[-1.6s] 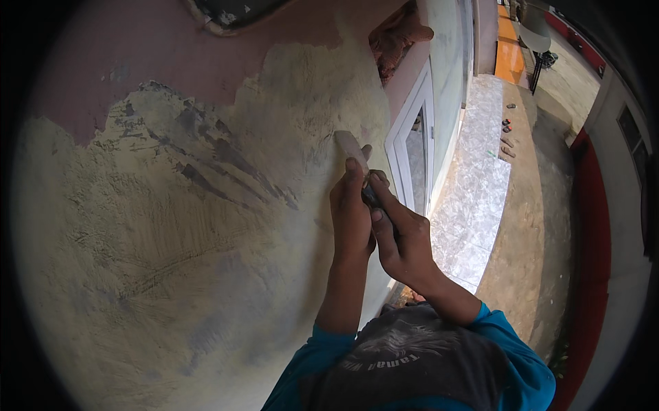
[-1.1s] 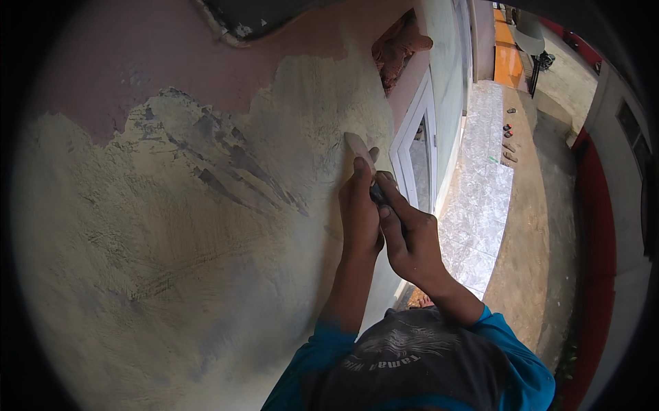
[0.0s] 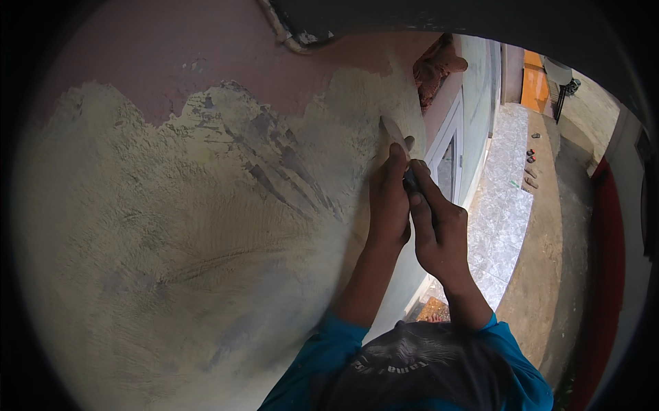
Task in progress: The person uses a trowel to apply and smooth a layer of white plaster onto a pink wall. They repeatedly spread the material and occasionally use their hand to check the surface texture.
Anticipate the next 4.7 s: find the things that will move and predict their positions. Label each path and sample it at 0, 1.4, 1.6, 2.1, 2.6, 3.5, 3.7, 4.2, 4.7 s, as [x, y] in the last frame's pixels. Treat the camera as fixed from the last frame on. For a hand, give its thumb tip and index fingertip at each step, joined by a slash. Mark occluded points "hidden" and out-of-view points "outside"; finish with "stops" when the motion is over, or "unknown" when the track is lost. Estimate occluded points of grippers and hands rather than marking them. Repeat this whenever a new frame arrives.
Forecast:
metal putty knife with dark handle: [404, 154] [333, 192] [330, 171] [314, 161] [310, 162] [361, 150] [362, 152] [361, 125] [358, 136]
left hand: [393, 149]/[412, 145] [291, 166]/[347, 139] [292, 163]/[342, 137] [278, 167]/[328, 133] [282, 169]/[315, 140] [339, 135]/[366, 125] [339, 131]/[369, 125] [341, 132]/[364, 118] [338, 136]/[369, 119]
right hand: [418, 198]/[416, 166] [361, 252]/[344, 198] [359, 236]/[342, 184] [353, 236]/[338, 183] [353, 237]/[337, 182] [385, 199]/[375, 150] [384, 200]/[373, 154] [388, 191]/[378, 147] [389, 203]/[376, 155]

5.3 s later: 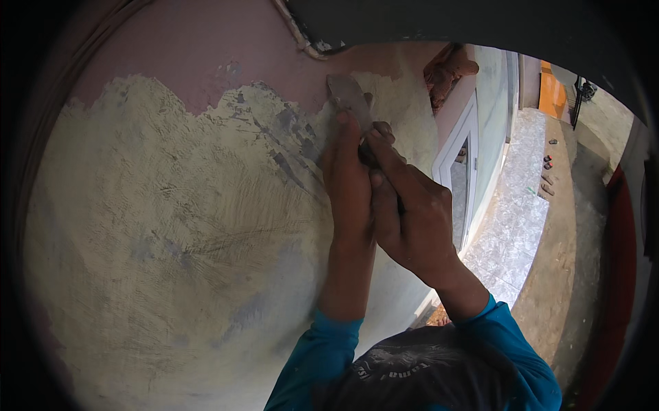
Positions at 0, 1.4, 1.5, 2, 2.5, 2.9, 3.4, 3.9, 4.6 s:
metal putty knife with dark handle: [361, 125] [365, 138] [365, 146] [366, 132] [365, 146] [366, 138] [365, 148] [366, 158] [366, 145]
left hand: [340, 130]/[376, 128] [338, 137]/[373, 121] [337, 136]/[371, 121] [355, 132]/[376, 129] [337, 137]/[368, 120] [339, 135]/[375, 122] [339, 143]/[368, 121] [336, 138]/[364, 121] [340, 142]/[370, 124]

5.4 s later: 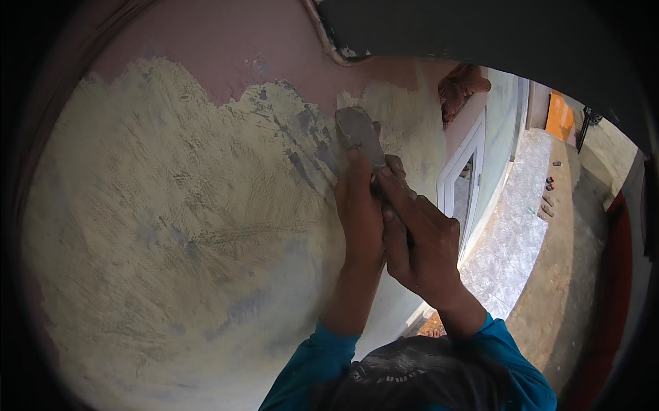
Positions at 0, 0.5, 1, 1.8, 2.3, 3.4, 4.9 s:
metal putty knife with dark handle: [373, 159] [376, 170] [372, 163] [379, 165] [379, 152] [376, 158] [385, 145]
left hand: [348, 146]/[379, 130] [349, 147]/[373, 128] [346, 153]/[374, 133] [348, 147]/[386, 157] [352, 138]/[385, 138] [348, 135]/[378, 132] [364, 122]/[400, 137]
right hand: [397, 211]/[383, 170] [398, 212]/[384, 171] [400, 217]/[385, 177] [400, 208]/[387, 167] [401, 199]/[390, 158] [397, 197]/[386, 155] [406, 182]/[395, 142]

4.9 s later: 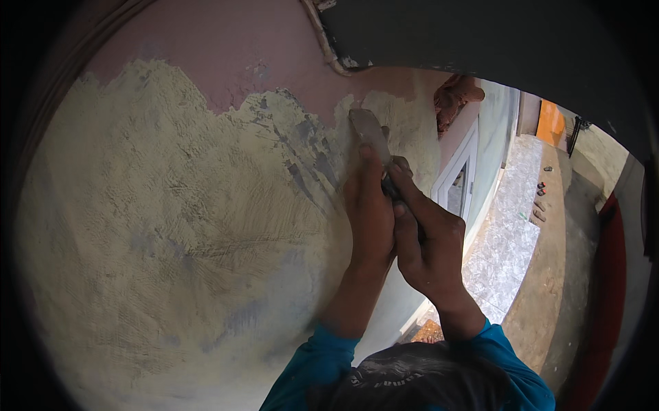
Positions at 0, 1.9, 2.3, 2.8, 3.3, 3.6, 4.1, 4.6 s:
metal putty knife with dark handle: [382, 157] [398, 157] [382, 142] [383, 138] [396, 147] [400, 172] [406, 269] [409, 281]
left hand: [360, 133]/[397, 149] [359, 128]/[407, 137] [356, 131]/[392, 125] [359, 123]/[407, 142] [369, 125]/[398, 125] [387, 167]/[409, 158] [407, 273]/[410, 260] [408, 287]/[413, 269]
right hand: [404, 196]/[393, 155] [416, 191]/[406, 157] [414, 194]/[404, 160] [405, 185]/[395, 150] [420, 178]/[412, 141] [421, 217]/[415, 185] [417, 297]/[417, 272] [413, 311]/[411, 281]

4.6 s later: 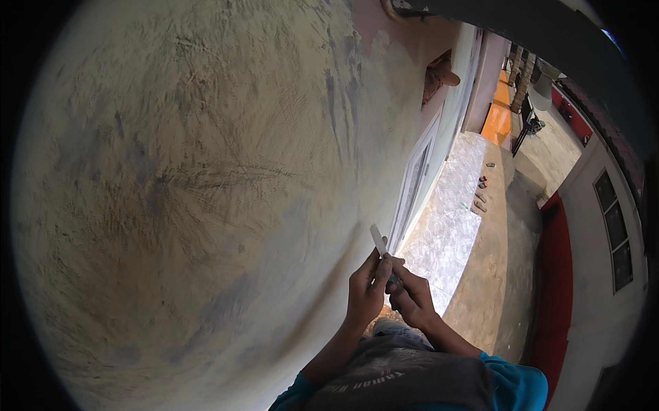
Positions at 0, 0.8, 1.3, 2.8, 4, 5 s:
metal putty knife with dark handle: [385, 255] [401, 214] [433, 156] [432, 130] [406, 97] [396, 115]
left hand: [387, 261]/[386, 243] [391, 204]/[404, 203] [368, 34]/outside [329, 66]/outside [309, 71]/outside [316, 63]/outside
right hand: [392, 287]/[386, 255] [392, 257]/[393, 259] [402, 219]/[433, 185] [399, 166]/[425, 150] [380, 126]/[411, 122] [364, 137]/[390, 131]

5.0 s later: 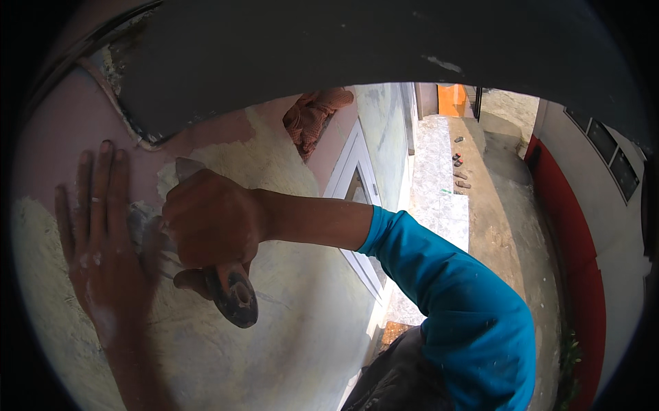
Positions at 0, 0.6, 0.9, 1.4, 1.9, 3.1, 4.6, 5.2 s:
metal putty knife with dark handle: [211, 236] [390, 275] [417, 294] [322, 273] [224, 283] [177, 279] [195, 269] [191, 252]
left hand: [146, 213]/[116, 152] [217, 256]/[176, 207] [362, 300]/[345, 275] [306, 303]/[308, 279] [209, 299]/[245, 261] [158, 285]/[189, 232] [175, 278]/[211, 238] [179, 280]/[217, 235]
right hand: [183, 278]/[209, 257] [380, 273]/[386, 273] [407, 295]/[411, 293] [334, 305]/[334, 283] [256, 326]/[231, 291] [208, 317]/[176, 275] [223, 311]/[195, 269] [228, 304]/[203, 264]

